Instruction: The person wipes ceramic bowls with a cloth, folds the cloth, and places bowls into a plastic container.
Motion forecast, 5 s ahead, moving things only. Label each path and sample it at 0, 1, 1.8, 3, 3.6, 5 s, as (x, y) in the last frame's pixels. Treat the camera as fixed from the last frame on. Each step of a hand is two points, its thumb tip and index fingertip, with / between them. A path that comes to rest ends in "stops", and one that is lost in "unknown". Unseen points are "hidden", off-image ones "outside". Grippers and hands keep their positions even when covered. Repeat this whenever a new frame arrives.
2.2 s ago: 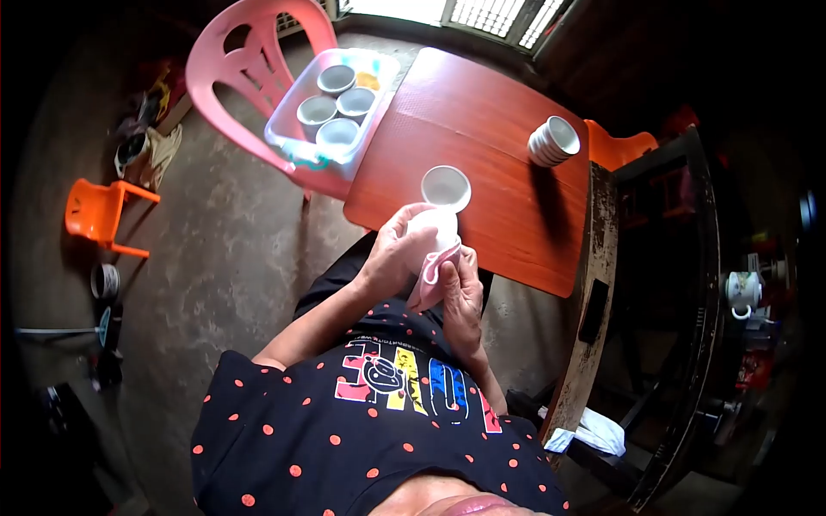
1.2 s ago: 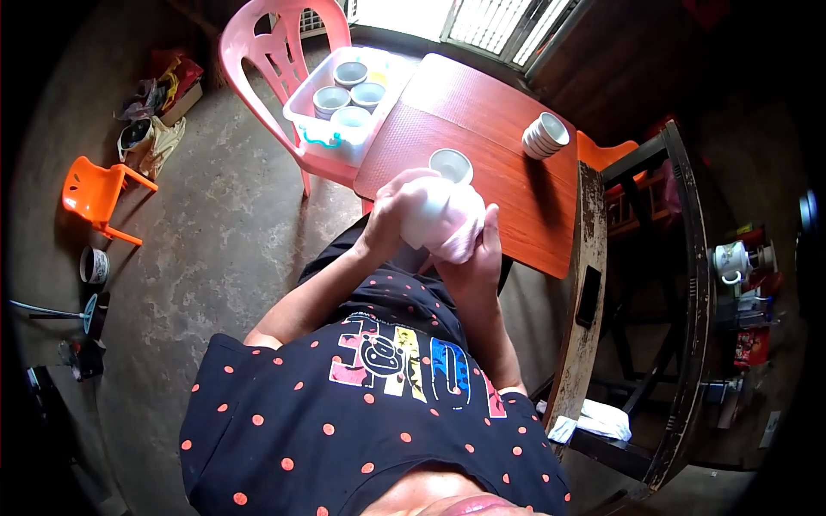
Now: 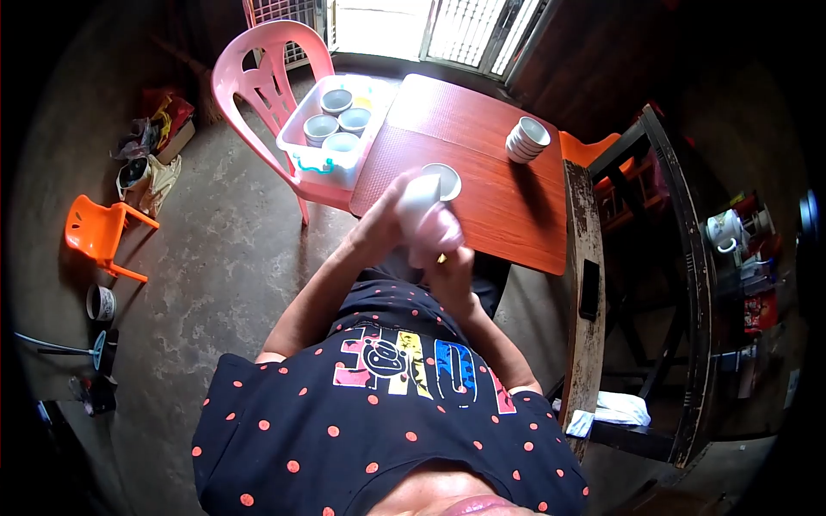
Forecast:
white ceramic bowl: (418, 203) (409, 217) (412, 220) (418, 210) (407, 219) (403, 199)
pink cloth: (436, 233) (398, 247) (438, 220) (419, 245) (403, 253) (405, 236)
left hand: (409, 185)/(429, 181) (400, 182)/(429, 199) (408, 208)/(413, 182) (407, 188)/(425, 180) (397, 185)/(414, 189) (385, 184)/(406, 175)
right hand: (419, 242)/(418, 229) (377, 280)/(391, 234) (452, 208)/(419, 208) (406, 244)/(404, 232) (382, 288)/(388, 245) (390, 247)/(390, 228)

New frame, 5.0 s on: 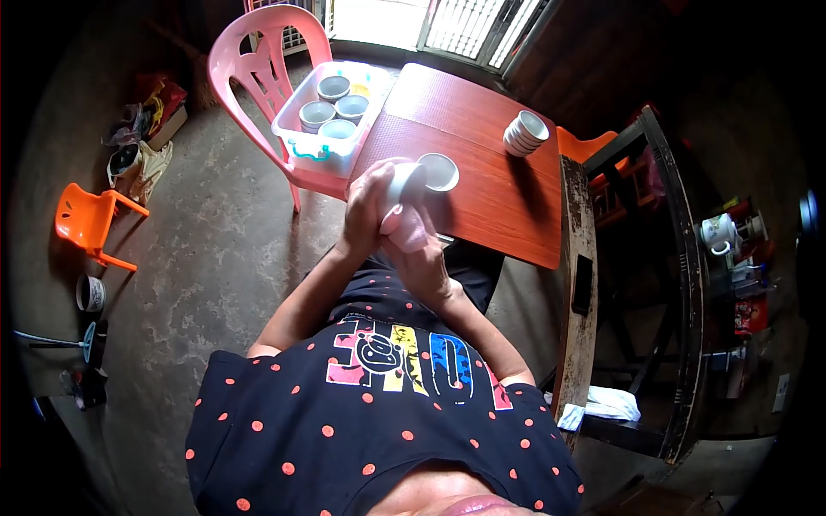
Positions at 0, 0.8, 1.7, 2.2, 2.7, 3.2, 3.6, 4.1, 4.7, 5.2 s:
white ceramic bowl: (405, 188) (416, 197) (415, 185) (425, 187) (432, 198) (423, 205) (428, 209) (455, 232) (471, 241) (451, 214)
pink cloth: (407, 226) (420, 233) (414, 225) (433, 221) (430, 237) (429, 243) (460, 226) (488, 209) (479, 210) (467, 257)
left hand: (389, 172)/(409, 164) (406, 180)/(410, 176) (391, 164)/(410, 174) (418, 187)/(421, 165) (424, 207)/(431, 173) (421, 190)/(434, 185) (434, 218)/(432, 179) (437, 221)/(456, 217) (458, 261)/(467, 254) (432, 244)/(452, 236)
right hand: (390, 237)/(392, 217) (416, 240)/(398, 242) (397, 233)/(395, 224) (429, 211)/(413, 218) (420, 234)/(412, 231) (417, 243)/(409, 245) (464, 223)/(454, 207) (497, 205)/(483, 199) (477, 214)/(467, 202) (480, 226)/(457, 216)

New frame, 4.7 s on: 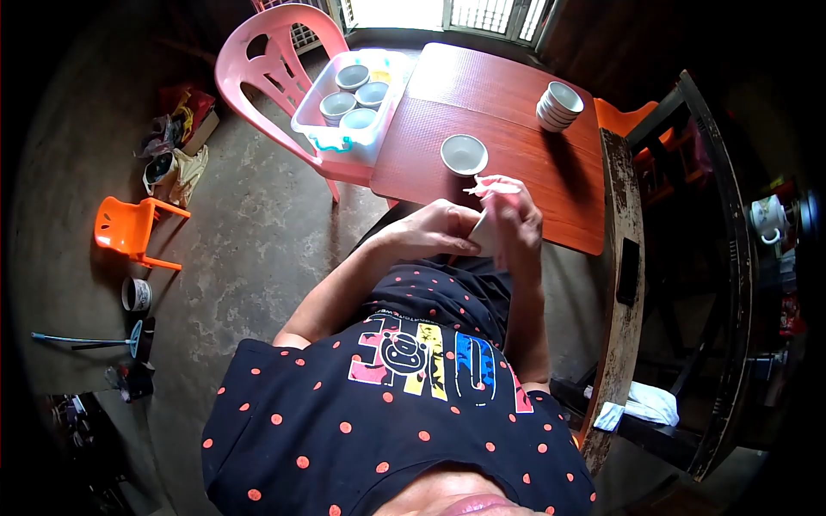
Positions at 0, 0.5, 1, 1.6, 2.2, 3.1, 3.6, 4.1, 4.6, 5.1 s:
white ceramic bowl: (485, 232) (474, 201) (334, 83) (337, 99) stops
white ceramic bowl: (463, 155) (463, 155) (463, 155) (463, 155) (463, 155) (460, 204) (462, 208) (462, 207) (457, 213) (438, 210)
pink cloth: (498, 196) (496, 246) (497, 267) (501, 265) (507, 262) (482, 188) (482, 203) (489, 202) (480, 194) (449, 181)
left hand: (476, 254)/(487, 245) (455, 233)/(477, 223) (335, 100)/(345, 90) (337, 113)/(346, 106) (374, 105)/(378, 81) (454, 217)/(461, 202) (459, 217)/(459, 206) (452, 219)/(461, 205) (457, 225)/(458, 214) (428, 184)/(452, 187)
right hand: (494, 200)/(485, 187) (509, 211)/(484, 201) (518, 248)/(507, 244) (522, 249)/(512, 242) (530, 246)/(517, 245) (466, 184)/(464, 172) (464, 193)/(460, 190) (468, 188)/(467, 180) (464, 189)/(466, 184) (442, 190)/(441, 176)

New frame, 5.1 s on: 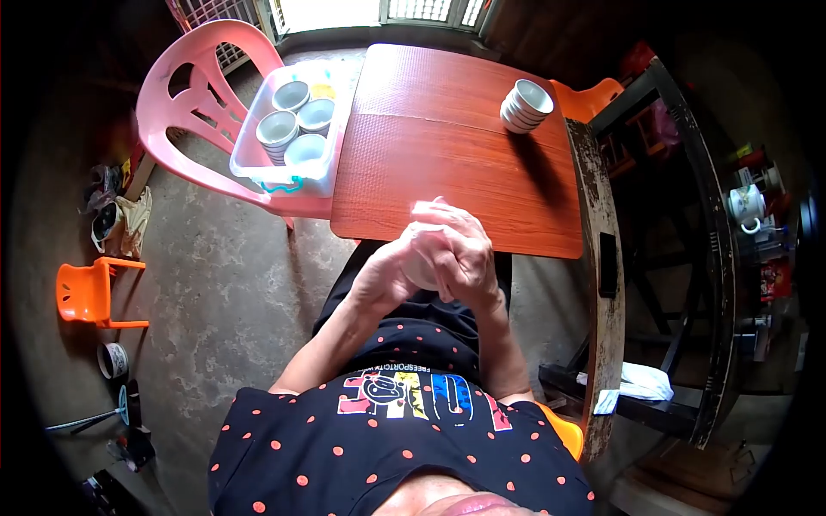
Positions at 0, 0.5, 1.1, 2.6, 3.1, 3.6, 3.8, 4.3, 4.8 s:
pink cloth: (434, 239) (421, 237) (465, 250) (421, 240) (415, 244) (460, 240) (458, 243) (427, 231) (419, 238)
left hand: (407, 240)/(432, 234) (412, 260)/(426, 240) (428, 271)/(433, 250) (381, 240)/(413, 227) (395, 254)/(409, 228) (407, 253)/(422, 239) (410, 256)/(427, 242) (398, 232)/(428, 232) (383, 233)/(416, 227)
right hand: (428, 250)/(423, 233) (427, 239)/(417, 229) (470, 226)/(455, 216) (413, 251)/(414, 230) (428, 240)/(414, 226) (453, 224)/(435, 221) (453, 225)/(438, 227) (431, 238)/(426, 224) (416, 242)/(412, 229)

